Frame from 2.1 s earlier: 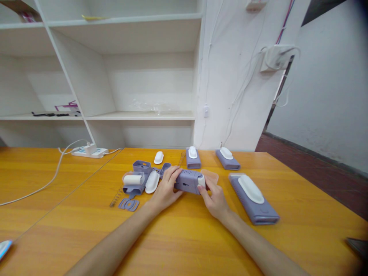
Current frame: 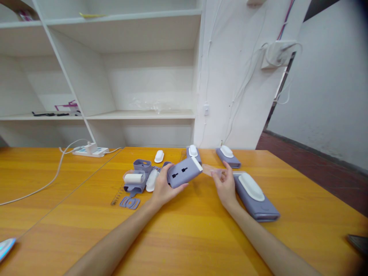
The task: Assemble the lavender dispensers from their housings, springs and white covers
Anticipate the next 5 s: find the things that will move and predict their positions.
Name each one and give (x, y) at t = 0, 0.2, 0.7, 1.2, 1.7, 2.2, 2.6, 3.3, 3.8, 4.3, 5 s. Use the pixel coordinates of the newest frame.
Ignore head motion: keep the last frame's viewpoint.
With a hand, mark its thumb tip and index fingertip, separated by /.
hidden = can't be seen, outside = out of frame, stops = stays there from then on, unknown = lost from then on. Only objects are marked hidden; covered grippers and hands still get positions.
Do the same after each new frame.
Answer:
lavender dispenser housing: (185, 172) (181, 169) (194, 186) (193, 187) (192, 185) (192, 185) (191, 183) (193, 183) (197, 191) (196, 190) (195, 188)
clear plastic end cap: (211, 171) (210, 173) (210, 183) (209, 181) (204, 178) (193, 170) stops
white oval cover: (159, 156) (159, 156) (159, 156) (159, 156) (159, 156) (159, 156) (161, 154) (163, 152) (195, 176) (197, 180) (196, 182)
left hand: (183, 183)/(174, 165) (181, 179)/(171, 163) (190, 202)/(185, 177) (191, 203)/(187, 176) (194, 198)/(189, 177) (189, 177)/(182, 173) (164, 153)/(161, 149) (163, 154)/(160, 150) (195, 180)/(191, 176) (199, 199)/(197, 179) (200, 195)/(191, 172)
right hand: (214, 172)/(225, 161) (216, 171)/(226, 162) (211, 172)/(205, 168) (203, 180)/(203, 170) (201, 177)/(204, 171) (202, 182)/(201, 183) (186, 210)/(186, 202) (191, 203)/(191, 204) (201, 186)/(199, 173) (202, 184)/(198, 176) (199, 186)/(197, 172)

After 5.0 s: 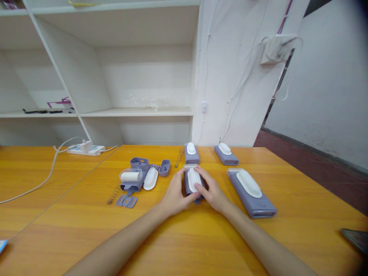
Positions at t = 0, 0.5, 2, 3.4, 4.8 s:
lavender dispenser housing: (193, 186) (191, 186) (193, 186) (196, 179) (197, 179)
flat lavender plate: (155, 166) (155, 166) (155, 166) hidden (164, 148)
left hand: (197, 193)/(189, 170) (193, 197)/(188, 164) (194, 187)/(193, 169) (173, 156)/(169, 155) (168, 150)/(166, 154)
right hand: (197, 184)/(195, 170) (196, 192)/(195, 169) (198, 188)/(196, 169) stops

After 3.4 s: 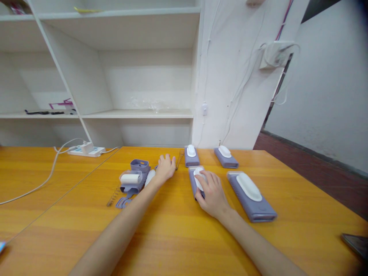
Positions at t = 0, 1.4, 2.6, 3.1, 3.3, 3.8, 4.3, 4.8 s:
lavender dispenser housing: (196, 182) (197, 182) (197, 181) (200, 177) (197, 177) (199, 172) stops
clear plastic end cap: (195, 168) (197, 168) (197, 168) (194, 166) (189, 171) (187, 173) (183, 169) (183, 169)
white oval cover: (199, 179) (200, 179) (200, 178) (204, 173) (199, 172) (200, 166) stops
flat lavender plate: hidden (165, 150) hidden (180, 159) (178, 157) (185, 162) (192, 183) (190, 180)
long metal coil spring: (179, 159) (179, 159) (179, 159) hidden hidden hidden (202, 176) (202, 172)
left hand: (173, 159)/(169, 157) (168, 152)/(167, 156) (181, 165)/(181, 167) (177, 162)/(178, 162) (174, 159)/(176, 160) (186, 163)/(188, 165) (195, 177)/(194, 182) (193, 176)/(195, 180)
right hand: (199, 189)/(195, 178) (200, 189)/(195, 178) (195, 190)/(195, 177) (205, 183)/(203, 173) (205, 185)/(198, 174) (202, 186)/(198, 182) (210, 177)/(207, 173) (214, 171)/(218, 166)

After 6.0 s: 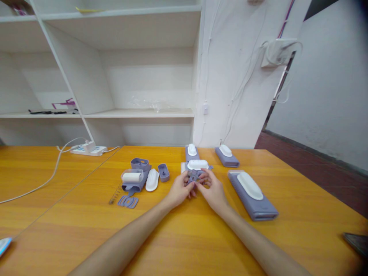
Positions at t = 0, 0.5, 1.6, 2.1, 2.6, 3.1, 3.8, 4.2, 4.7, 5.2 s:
flat lavender plate: (193, 176) (193, 178) (193, 179) (193, 179) (192, 185) (193, 179) stops
long metal coil spring: (201, 176) (207, 176) (209, 178) (213, 183) (209, 178) (212, 177) (212, 174) (210, 178) (203, 182) (208, 180)
left hand: (198, 182)/(196, 175) (197, 182)/(194, 171) (198, 184)/(199, 173) (195, 180)/(196, 174) (191, 173)/(193, 173) (194, 178)/(193, 169) stops
right hand: (197, 181)/(199, 173) (200, 176)/(205, 178) (200, 179)/(203, 175) (196, 183)/(197, 177) (194, 185)/(195, 180) (197, 181)/(199, 176) (197, 182)/(199, 173) (196, 183)/(196, 178) (197, 184)/(195, 177) (195, 184)/(197, 179)

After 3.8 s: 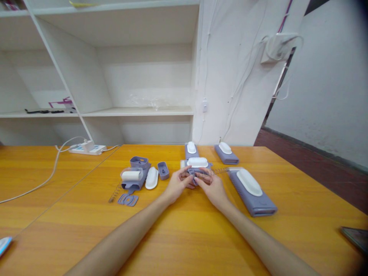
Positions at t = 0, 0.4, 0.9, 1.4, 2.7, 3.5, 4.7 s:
long metal coil spring: (212, 172) (209, 175) (202, 179) (207, 177) (211, 173) (207, 175) (208, 173)
left hand: (194, 176)/(192, 166) (194, 180)/(192, 168) (195, 177)/(193, 169) (195, 178)/(193, 169) (195, 177)/(193, 167) (192, 182)/(193, 169) (193, 185)/(197, 174)

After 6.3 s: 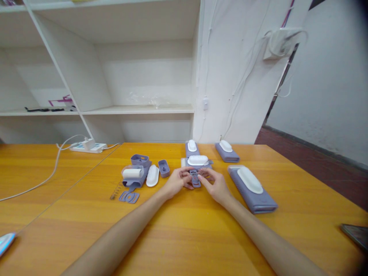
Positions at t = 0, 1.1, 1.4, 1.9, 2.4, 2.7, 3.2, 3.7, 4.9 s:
flat lavender plate: (195, 179) (194, 179) (194, 189) (196, 185) (194, 180) (192, 176) (193, 177) stops
long metal coil spring: (202, 166) (184, 166) (189, 169) (197, 167) (205, 167) (210, 171) stops
left hand: (195, 177)/(195, 169) (194, 176)/(195, 171) (194, 179)/(198, 178) (195, 177)/(197, 175) (193, 174)/(193, 170) (195, 177)/(192, 169) (196, 177)/(193, 170) stops
right hand: (200, 177)/(198, 172) (198, 181)/(194, 179) (197, 176)/(200, 172) (200, 177)/(201, 172) (198, 177)/(201, 168) (198, 178)/(203, 172) (198, 177)/(204, 172) (197, 178)/(203, 173) (196, 180)/(199, 174)

